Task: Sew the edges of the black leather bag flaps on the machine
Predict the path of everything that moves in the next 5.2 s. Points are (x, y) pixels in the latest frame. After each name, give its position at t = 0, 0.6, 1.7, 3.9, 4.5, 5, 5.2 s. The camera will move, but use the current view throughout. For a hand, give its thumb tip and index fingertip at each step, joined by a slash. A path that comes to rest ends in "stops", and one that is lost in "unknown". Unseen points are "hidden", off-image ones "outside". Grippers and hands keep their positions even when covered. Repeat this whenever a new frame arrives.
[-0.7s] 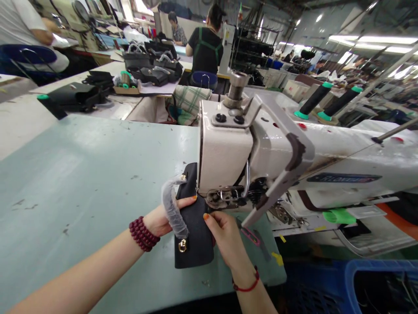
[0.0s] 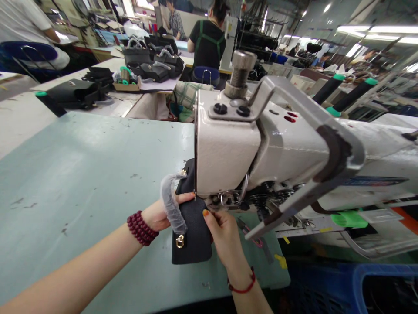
black leather bag flap with wrapped handle: (189, 216) (191, 218) (193, 217) (199, 221) (195, 218) (191, 215) (184, 212)
left hand: (197, 199)/(199, 197) (199, 199)/(197, 197) (199, 197)/(203, 190) (206, 204)/(198, 185) (207, 195)/(207, 178) (201, 192)/(195, 181) (168, 211)/(184, 208)
right hand: (205, 211)/(204, 225) (206, 210)/(210, 228) (207, 210)/(207, 227) (218, 211)/(214, 224) (213, 211)/(206, 222) (208, 214)/(203, 225) (208, 226)/(203, 242)

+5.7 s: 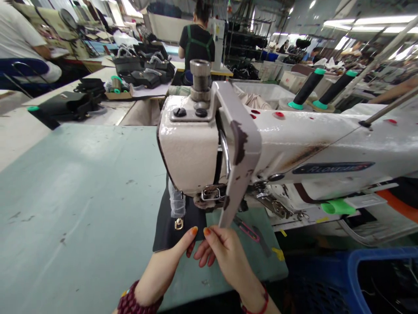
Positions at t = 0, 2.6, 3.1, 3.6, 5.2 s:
black leather bag flap with wrapped handle: (179, 214) hidden (165, 208) hidden (159, 219)
right hand: (205, 226)/(199, 248) (193, 237)/(187, 251) (207, 232)/(203, 247) (216, 215)/(213, 228) (203, 219)/(198, 233)

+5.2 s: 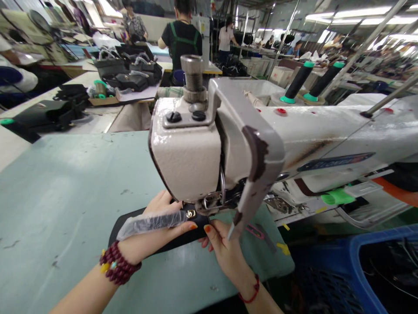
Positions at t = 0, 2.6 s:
right hand: (206, 223)/(202, 238) (203, 209)/(205, 233)

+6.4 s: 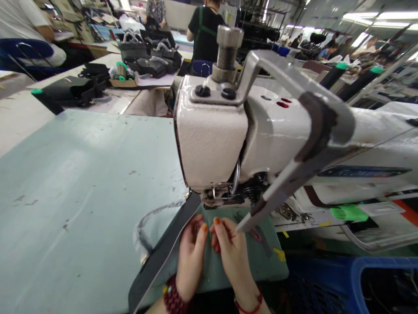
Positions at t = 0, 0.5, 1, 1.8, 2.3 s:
black leather bag flap with wrapped handle: (163, 251) (164, 250) (187, 256) (186, 261) (188, 261)
right hand: (215, 219)/(212, 236) (197, 206)/(190, 219) (205, 208)/(202, 223) stops

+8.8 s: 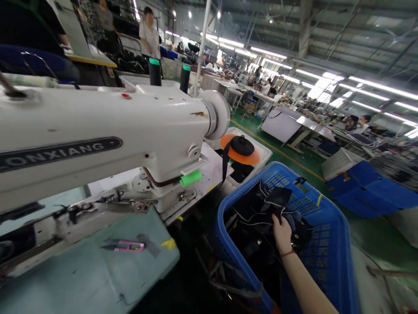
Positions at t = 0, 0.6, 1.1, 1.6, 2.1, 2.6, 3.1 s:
black leather bag flap with wrapped handle: (276, 204) outside hidden hidden outside outside outside
right hand: (272, 210)/(271, 217) outside unknown

